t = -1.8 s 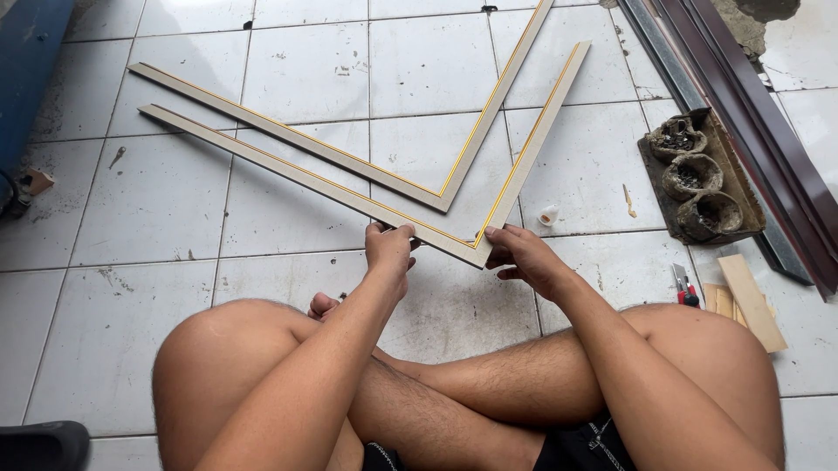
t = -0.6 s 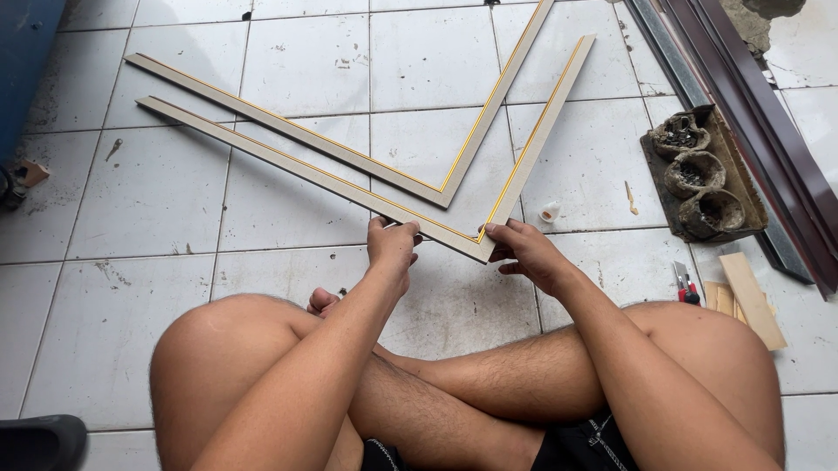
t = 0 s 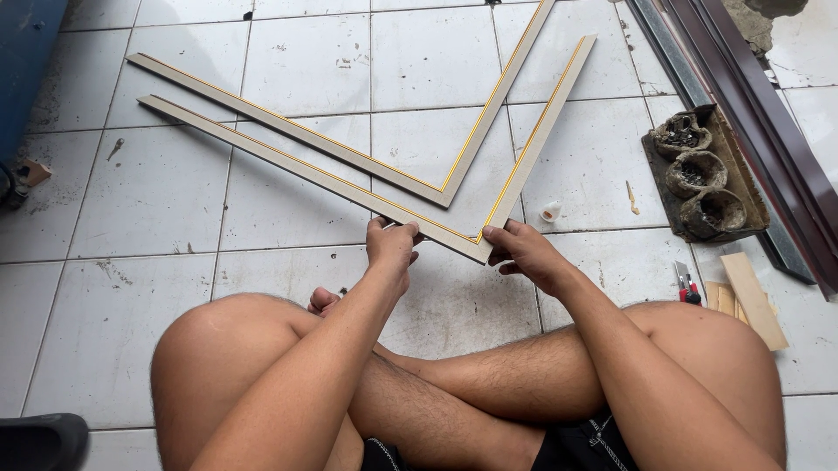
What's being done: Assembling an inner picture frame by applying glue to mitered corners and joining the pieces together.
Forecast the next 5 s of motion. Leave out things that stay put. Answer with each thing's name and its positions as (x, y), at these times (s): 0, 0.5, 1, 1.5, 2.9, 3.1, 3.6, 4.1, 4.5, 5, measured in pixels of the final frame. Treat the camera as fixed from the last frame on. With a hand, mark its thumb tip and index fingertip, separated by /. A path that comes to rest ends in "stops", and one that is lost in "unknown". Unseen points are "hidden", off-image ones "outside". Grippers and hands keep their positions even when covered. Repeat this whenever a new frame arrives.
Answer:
L-shaped beige frame half with gold trim: (373, 201) (370, 194) (392, 166) (398, 160) (392, 145) (396, 143) (410, 145) (415, 145) (421, 145) (422, 145)
small white glue bottle: (550, 212) (550, 212) (550, 212) (550, 212) (550, 212) (546, 210) (487, 233) (490, 235) (486, 237) (484, 239)
left hand: (413, 230)/(385, 222) (409, 225)/(385, 212) (432, 235)/(385, 180) (457, 257)/(447, 203) (445, 246)/(440, 213) (445, 244)/(442, 214) (442, 242)/(444, 219) (440, 243)/(445, 220) stops
right hand: (483, 231)/(487, 241) (481, 234)/(487, 242) (473, 238)/(475, 225) (460, 256)/(469, 240) (543, 222)/(584, 196) (537, 213)/(539, 211) (482, 250)/(475, 238) stops

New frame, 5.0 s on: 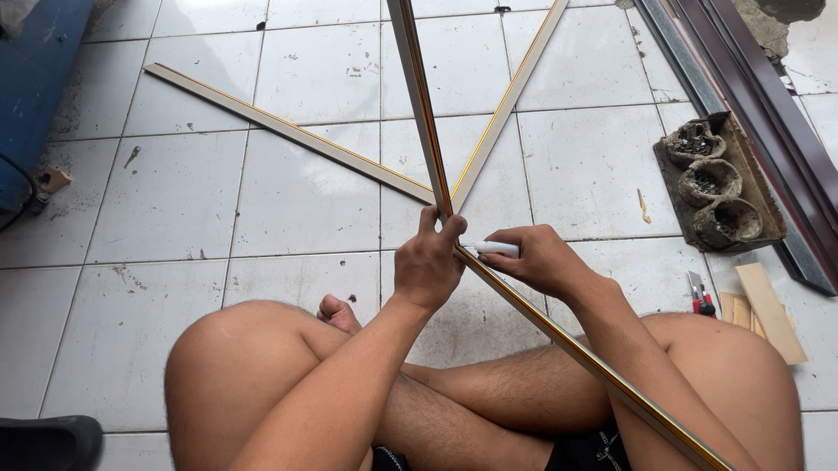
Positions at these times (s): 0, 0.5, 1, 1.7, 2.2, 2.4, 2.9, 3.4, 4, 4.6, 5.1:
L-shaped beige frame half with gold trim: (432, 152) (432, 153) (431, 154) (431, 154) (430, 154) (427, 151) (411, 147) (391, 150) (406, 151) (403, 153) (410, 153)
small white glue bottle: (495, 247) (494, 248) (492, 248) (491, 248) (513, 239) (550, 208) (569, 214) stops
left hand: (450, 253)/(457, 233) (451, 253)/(456, 232) (451, 254)/(456, 234) (450, 254)/(456, 234) (448, 254)/(454, 234) (447, 251)/(454, 231) (447, 251)/(449, 225) (447, 253)/(442, 222) (465, 257)/(452, 197) (440, 241)/(456, 204) (435, 238)/(451, 189)
right hand: (490, 261)/(485, 249) (489, 264)/(482, 252) (488, 264)/(479, 254) (487, 264)/(479, 256) (496, 251)/(497, 241) (540, 205)/(537, 205) (562, 226)/(567, 209) (489, 260)/(476, 226) (486, 248)/(477, 230) stops

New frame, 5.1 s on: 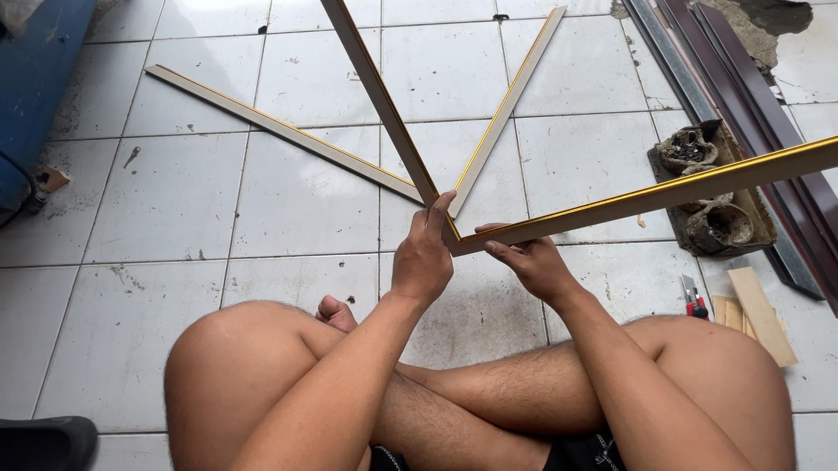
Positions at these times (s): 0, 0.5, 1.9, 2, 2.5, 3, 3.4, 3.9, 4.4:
L-shaped beige frame half with gold trim: (410, 157) (437, 158) (475, 157) (473, 157) (463, 151) (458, 147) (456, 154) stops
small white glue bottle: (564, 224) (564, 224) (564, 224) (564, 224) (564, 224) (507, 221) (487, 241) stops
left hand: (433, 242)/(450, 193) (457, 264)/(454, 193) (510, 251)/(493, 217) (505, 247)/(490, 213) (437, 217)/(431, 209) (426, 223)/(412, 227) (419, 228)/(406, 232) stops
right hand: (487, 248)/(481, 232) (497, 234)/(494, 221) (486, 236)/(498, 233) (476, 237)/(487, 225) (568, 231)/(617, 208) (493, 229)/(492, 222) (480, 250)/(483, 244) stops

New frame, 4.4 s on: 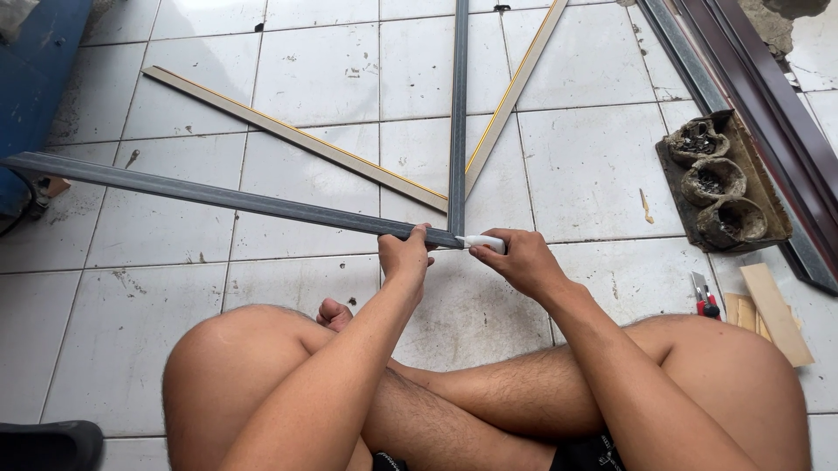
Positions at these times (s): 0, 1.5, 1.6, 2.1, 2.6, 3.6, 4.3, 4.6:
L-shaped beige frame half with gold trim: (457, 154) (455, 154) (456, 154) (456, 154) (460, 149) (501, 166) (492, 160) (496, 157)
small white glue bottle: (484, 243) (486, 245) (487, 246) (487, 246) (586, 217) stops
left hand: (419, 230)/(403, 236) (418, 228)/(402, 234) (418, 228)/(402, 234) (418, 228)/(404, 234) (424, 224)/(422, 228) (445, 234)/(445, 237) (437, 228)/(434, 229) (441, 226)/(431, 226)
right hand: (475, 251)/(480, 246) (479, 255)/(483, 251) (479, 255)/(482, 250) (480, 256)/(483, 251) (578, 225)/(588, 215) (479, 233)/(493, 233) (481, 234)/(498, 267) (507, 218)/(498, 258)

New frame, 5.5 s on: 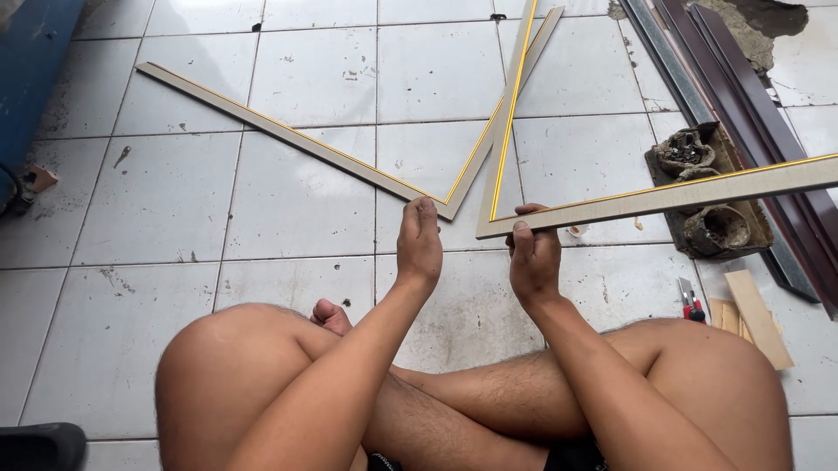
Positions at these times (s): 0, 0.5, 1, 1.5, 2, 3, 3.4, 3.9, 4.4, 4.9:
L-shaped beige frame half with gold trim: (499, 154) (417, 189) (391, 198) (409, 165) (418, 154) (480, 197) (578, 129) (597, 91) (593, 55) (584, 40)
L-shaped beige frame half with gold trim: (360, 170) (360, 170) (360, 170) (365, 166) (322, 165) (297, 168) (297, 168) (297, 168) (302, 172) (251, 195)
left hand: (422, 201)/(426, 202) (409, 192)/(424, 204) (416, 199)/(409, 200) (424, 212)/(423, 198) (405, 229)/(399, 213) (466, 211)/(475, 219) (426, 252)/(410, 195) (446, 205)/(456, 185) (412, 227)/(403, 190) (361, 232)/(373, 212)
right hand: (521, 225)/(516, 210) (530, 231)/(512, 223) (502, 228)/(474, 230) (496, 231)/(486, 217) (494, 224)/(487, 211) (506, 197)/(484, 204) (530, 186)/(516, 171) (472, 217)/(466, 207) (504, 206)/(500, 210) (506, 210)/(530, 191)

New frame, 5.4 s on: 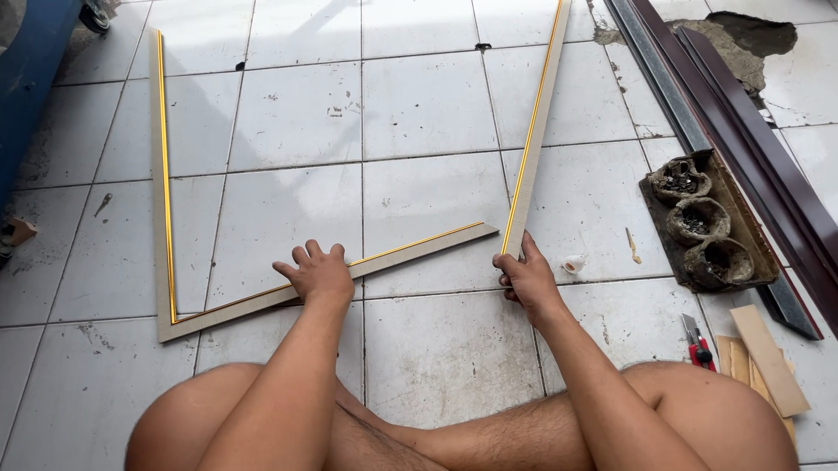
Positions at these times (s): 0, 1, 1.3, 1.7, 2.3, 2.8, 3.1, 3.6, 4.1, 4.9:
L-shaped beige frame half with gold trim: (550, 72) (493, 100) (491, 109) (490, 119) (488, 121) stops
L-shaped beige frame half with gold trim: (164, 249) (188, 188) (191, 190) (191, 189) (190, 192) (195, 190) (195, 190) (198, 190) (198, 191) (187, 198)
left hand: (326, 273)/(335, 260) (409, 294)/(435, 282) (439, 310)/(444, 287) (453, 309)/(445, 291) (454, 307)/(452, 292) (456, 307)/(456, 293) (456, 309)/(456, 295) (456, 307)/(456, 292) (456, 306)/(456, 293) (459, 311)/(479, 269)
right hand: (498, 260)/(523, 232) (489, 270)/(496, 253) (480, 285)/(488, 273) (480, 281)/(488, 289) (476, 277)/(486, 287) (475, 278)/(487, 288) (475, 279)/(486, 288) (475, 277)/(486, 287) (476, 276)/(486, 287) (476, 291)/(482, 292)

